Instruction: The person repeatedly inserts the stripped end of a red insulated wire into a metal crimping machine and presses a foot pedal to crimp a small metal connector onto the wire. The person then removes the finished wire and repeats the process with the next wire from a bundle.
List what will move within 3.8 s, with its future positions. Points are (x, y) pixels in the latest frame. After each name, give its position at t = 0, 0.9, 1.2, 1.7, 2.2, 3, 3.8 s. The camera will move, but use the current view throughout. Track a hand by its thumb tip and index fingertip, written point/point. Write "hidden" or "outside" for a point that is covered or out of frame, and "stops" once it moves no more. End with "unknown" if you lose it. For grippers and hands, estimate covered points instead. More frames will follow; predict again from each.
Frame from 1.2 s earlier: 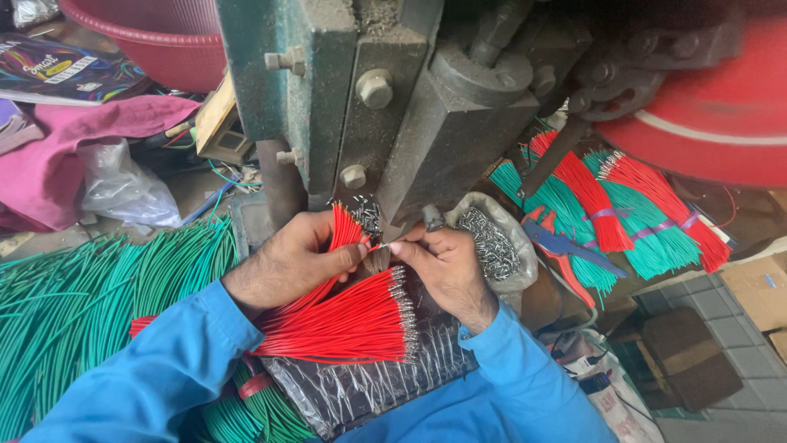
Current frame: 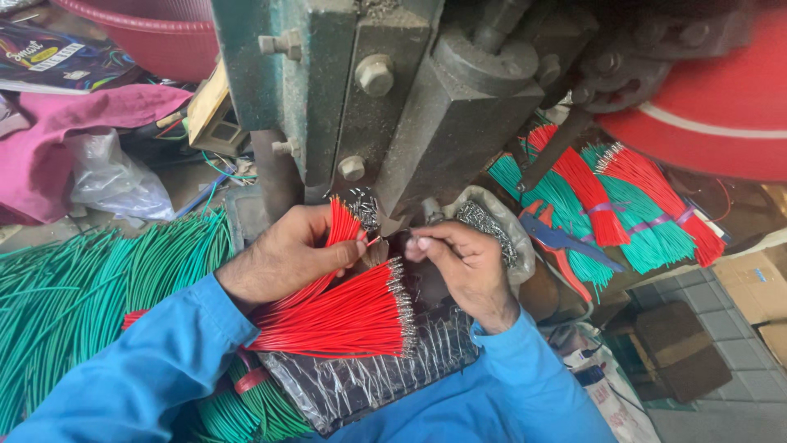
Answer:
right hand: (425, 245)/(415, 236) (404, 258)/(397, 250) (465, 304)/(457, 290) (453, 278)/(452, 265) (410, 243)/(404, 232) (400, 254)/(393, 244) (423, 243)/(413, 235)

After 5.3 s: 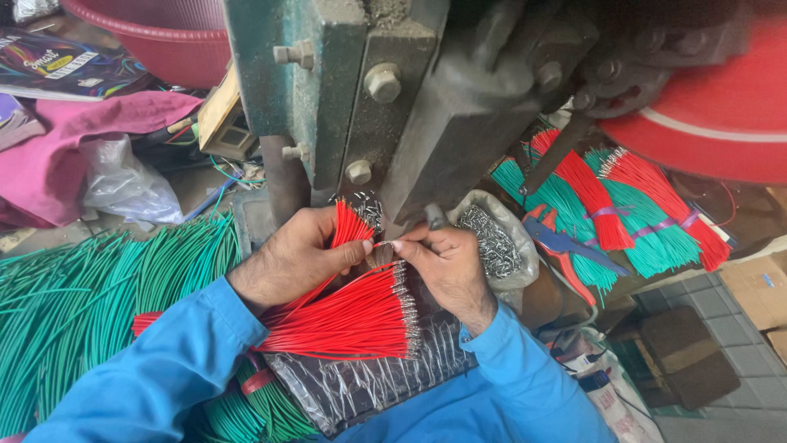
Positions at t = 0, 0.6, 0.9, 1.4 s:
pinch of small metal connectors: hidden hidden (491, 241) (463, 288)
left hand: (369, 250)/(365, 251) (372, 275)/(369, 258) (370, 270)/(366, 258) (367, 268)/(364, 257)
right hand: (400, 246)/(395, 242) (490, 244)/(488, 226) (497, 243)/(492, 235) (473, 289)/(464, 284)

